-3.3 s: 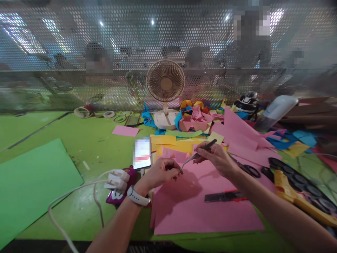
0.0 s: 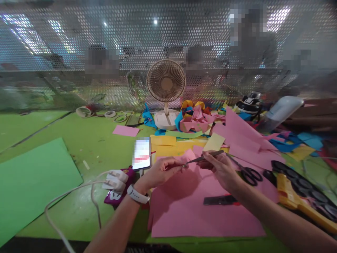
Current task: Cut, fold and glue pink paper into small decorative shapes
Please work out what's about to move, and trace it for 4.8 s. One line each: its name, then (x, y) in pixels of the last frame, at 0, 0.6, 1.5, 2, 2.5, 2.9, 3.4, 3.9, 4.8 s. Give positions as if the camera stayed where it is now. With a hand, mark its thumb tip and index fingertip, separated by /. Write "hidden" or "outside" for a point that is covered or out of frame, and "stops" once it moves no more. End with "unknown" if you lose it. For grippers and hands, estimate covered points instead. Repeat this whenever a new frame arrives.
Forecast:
metal tweezers: (203, 157) (206, 157) (209, 158) (209, 157) (206, 161) stops
small pink paper strip: (185, 160) (185, 161) (185, 163) (185, 164) (186, 174) stops
tiny green paper cutout: (184, 167) (184, 167) (185, 168) (184, 169) (182, 174) stops
left hand: (183, 169)/(188, 166) (182, 167)/(186, 168) (182, 168)/(186, 170) (184, 169)/(185, 168) (181, 173)/(178, 166) stops
right hand: (205, 154)/(202, 156) (206, 154)/(203, 155) (206, 157)/(205, 156) (208, 155)/(207, 152) (206, 157)/(205, 154) (207, 157)/(206, 155) (206, 158)/(206, 157) stops

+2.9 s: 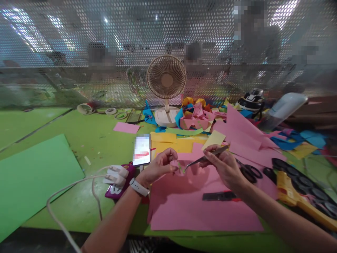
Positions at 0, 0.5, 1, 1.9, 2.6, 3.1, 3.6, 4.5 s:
metal tweezers: (206, 157) (205, 158) (205, 158) (208, 158) (214, 143) (218, 153) (209, 152) (210, 151)
small pink paper strip: (185, 169) (184, 168) (184, 169) (186, 168) (190, 171) (191, 154) (189, 159) (189, 161)
tiny green paper cutout: (181, 168) (181, 168) (182, 169) (182, 168) (185, 174) (191, 156) (186, 158) hidden
left hand: (180, 169)/(176, 161) (181, 170)/(176, 161) (181, 171)/(177, 163) (180, 171)/(176, 162) (182, 175)/(178, 165) (168, 146)/(174, 148) (190, 164)/(189, 167) (183, 158)/(180, 165)
right hand: (206, 153)/(205, 151) (206, 154)/(205, 153) (205, 155)/(206, 154) (207, 154)/(208, 153) (213, 149)/(205, 145) (204, 156)/(201, 149) (200, 157)/(198, 150) (201, 158)/(198, 150)

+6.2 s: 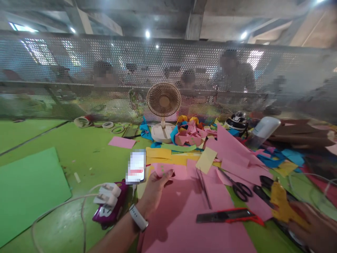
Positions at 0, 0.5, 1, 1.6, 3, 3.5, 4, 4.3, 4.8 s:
metal tweezers: (204, 188) (204, 188) (204, 188) (204, 188) (204, 188) (204, 188) (204, 188) (204, 188) (204, 179)
small pink paper strip: (171, 171) (171, 172) (171, 171) (171, 171) (170, 171) (170, 169) (169, 166) (162, 164) (155, 159)
yellow hot glue gun: (283, 205) (218, 178) (202, 177) (204, 177) (204, 173) (210, 183) (281, 206) (282, 211) (277, 204)
left hand: (172, 173)/(172, 172) (172, 172)/(174, 170) (173, 172)/(176, 171) (174, 172)/(177, 171) (173, 173)/(176, 171) (172, 171)/(173, 168) (169, 167)/(168, 165) (165, 164)/(161, 161) (156, 161)/(154, 160)
right hand: (287, 219)/(288, 208) (217, 189)/(212, 191) (200, 193)/(200, 193) (199, 192)/(201, 195) (198, 191)/(203, 194) (209, 198)/(212, 193) (287, 223)/(282, 209) (283, 209)/(276, 197) (205, 199)/(206, 199)

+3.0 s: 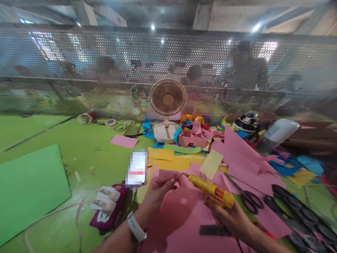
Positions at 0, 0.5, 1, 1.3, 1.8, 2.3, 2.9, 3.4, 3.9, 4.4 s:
metal tweezers: (209, 196) (209, 196) (209, 196) (209, 196) (209, 186) (189, 175) (199, 153) (202, 150) (191, 149) (190, 153)
small pink paper strip: (173, 177) (173, 175) (171, 171) (164, 168) (157, 162) stops
yellow hot glue gun: (214, 191) (221, 202) (298, 225) (303, 234) stops
left hand: (176, 179)/(179, 177) (175, 177)/(176, 173) (172, 172)/(170, 169) (167, 168)/(163, 165) (158, 165)/(156, 163) (158, 165)/(155, 163) (159, 165)/(156, 164) (159, 165)/(157, 163) (157, 164)/(155, 162) (157, 163)/(155, 161)
right hand: (204, 203)/(208, 205) (215, 210)/(218, 204) (304, 242)/(297, 224) (301, 227)/(291, 212) (210, 209)/(211, 208) (201, 180)/(194, 174) (198, 158)/(192, 155) (197, 150)/(195, 153) (185, 151)/(184, 154) (184, 152)/(184, 153)

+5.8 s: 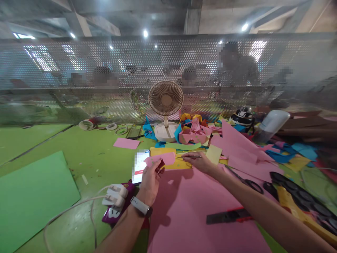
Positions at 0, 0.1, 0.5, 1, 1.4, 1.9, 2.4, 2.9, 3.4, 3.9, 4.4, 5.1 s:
metal tweezers: (190, 157) (190, 157) (203, 155) (209, 158) (207, 160) (207, 159) (207, 159) (207, 159) (208, 162) (205, 164) stops
small pink paper strip: (160, 160) (160, 160) (162, 161) (171, 164) (173, 166) (173, 166) (174, 166) (174, 166) (182, 172) stops
tiny green paper cutout: hidden hidden hidden hidden (164, 164) (164, 164) (164, 164) (164, 164) (172, 168) stops
tiny green paper cutout: hidden hidden (183, 157) (185, 162) (184, 163) (184, 164) (184, 163) (184, 163) (190, 171) (192, 171) (192, 171) hidden
left hand: (161, 160)/(159, 159) (161, 160)/(159, 158) (163, 161)/(161, 160) (174, 166)/(172, 164) (175, 167)/(174, 164) (175, 168)/(175, 165) (176, 168)/(175, 165) (176, 168)/(174, 165) (183, 174)/(183, 170) stops
right hand: (185, 159)/(182, 158) (184, 159)/(182, 158) (197, 154)/(194, 154) (204, 157)/(200, 157) (203, 158)/(198, 159) (203, 158)/(198, 158) (202, 158)/(198, 158) (203, 157)/(199, 158) (198, 166)/(194, 157) (196, 169)/(192, 162) (196, 170)/(192, 162) (196, 173)/(191, 161)

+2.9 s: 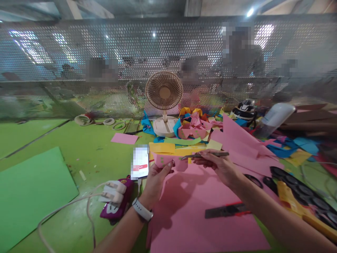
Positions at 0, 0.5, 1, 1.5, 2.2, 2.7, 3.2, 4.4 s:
metal tweezers: (206, 155) (207, 158) (204, 160) stops
small pink paper strip: (172, 162) (180, 168) stops
tiny green paper cutout: (162, 160) (170, 165) stops
tiny green paper cutout: (182, 159) (189, 167) (191, 167) (190, 167) hidden hidden hidden hidden
left hand: (174, 164)/(173, 161) (181, 170)/(182, 166) (182, 171)/(183, 167) (182, 171)/(183, 166) (182, 171)/(183, 167) (183, 172)/(184, 169) (183, 173)/(184, 169) (184, 174)/(184, 173)
right hand: (202, 153)/(198, 154) (197, 162)/(193, 153) (195, 166)/(191, 158) (195, 166)/(190, 158) (195, 169)/(190, 157) stops

